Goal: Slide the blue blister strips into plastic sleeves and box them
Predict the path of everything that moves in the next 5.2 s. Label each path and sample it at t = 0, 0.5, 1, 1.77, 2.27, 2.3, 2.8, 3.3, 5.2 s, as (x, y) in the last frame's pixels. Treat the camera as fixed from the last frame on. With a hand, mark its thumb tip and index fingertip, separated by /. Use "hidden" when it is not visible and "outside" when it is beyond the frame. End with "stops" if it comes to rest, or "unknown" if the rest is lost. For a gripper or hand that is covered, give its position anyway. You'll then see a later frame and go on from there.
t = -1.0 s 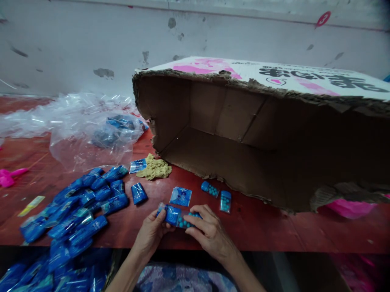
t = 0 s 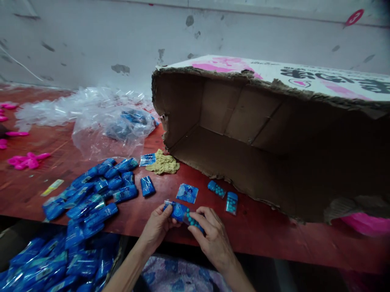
clear candy pack with blue cap: (193, 221) (188, 214) (181, 222) (185, 222) (135, 196) (131, 195) (125, 196) stops
blue printed plastic sleeve: (176, 210) (183, 209) (178, 217) (183, 219) (134, 196) (131, 195) (125, 196) stops
left hand: (175, 206)/(175, 210) (180, 207)/(180, 208) (178, 212)/(183, 205) (186, 217)/(191, 218) unknown
right hand: (193, 226)/(189, 216) (189, 221)/(186, 210) (190, 228)/(188, 209) (192, 225)/(190, 208) (193, 197)/(191, 195) (194, 196)/(192, 196) (191, 199)/(190, 198) (193, 199)/(188, 200) unknown

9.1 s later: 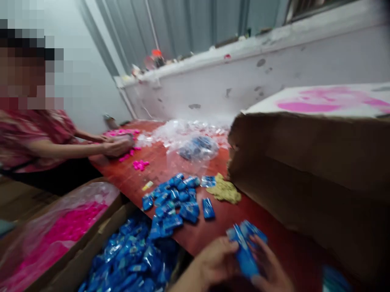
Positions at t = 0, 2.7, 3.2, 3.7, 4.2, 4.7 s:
clear candy pack with blue cap: (246, 260) (191, 216) stops
blue printed plastic sleeve: (242, 247) (191, 216) stops
clear candy pack with blue cap: (335, 281) (335, 281) (335, 281) (335, 281) (338, 275) (314, 275)
blue printed plastic sleeve: hidden hidden (246, 241) (255, 253) (257, 256) (254, 258)
left hand: (237, 241)/(243, 242) (216, 208)/(213, 197) (252, 242)/(247, 247) (260, 246)/(258, 254) (257, 249)/(252, 257) (249, 250)/(251, 257)

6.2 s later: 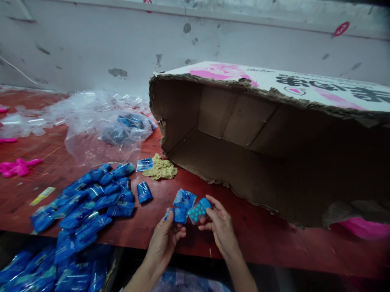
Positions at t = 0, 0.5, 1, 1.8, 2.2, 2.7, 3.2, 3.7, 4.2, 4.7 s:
clear candy pack with blue cap: (199, 210) (199, 211) (196, 214) (183, 225) (185, 227) (149, 207) hidden hidden hidden hidden
blue printed plastic sleeve: (178, 215) (178, 214) (177, 214) (180, 220) (182, 224) (150, 207) hidden hidden hidden hidden
pile of blue sleeved packs: (84, 204) (84, 204) (84, 204) (84, 204) (84, 204) (84, 204) (89, 206) (79, 223) (64, 219) (85, 204)
left hand: (176, 211)/(178, 217) (178, 213)/(178, 217) (178, 212)/(178, 213) (179, 219)/(186, 216) (183, 224)/(188, 221) (159, 211)/(158, 208) (104, 183)/(93, 174) (74, 215)/(75, 201) (1, 243)/(11, 233) (98, 178)/(105, 175)
right hand: (205, 207)/(206, 197) (205, 209)/(208, 202) (201, 217)/(206, 207) (188, 235)/(195, 203) (189, 233)/(188, 211) (182, 227)/(180, 211) (115, 233)/(125, 192) (84, 253)/(84, 221) (73, 223)/(71, 207) (95, 199)/(100, 184)

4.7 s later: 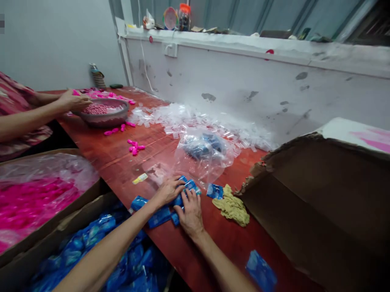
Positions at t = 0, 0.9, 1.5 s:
pile of blue sleeved packs: (168, 207) (99, 274) outside
left hand: (183, 187)/(185, 184) (130, 225)/(131, 224) outside
right hand: (175, 206)/(181, 192) (137, 268)/(146, 245) outside

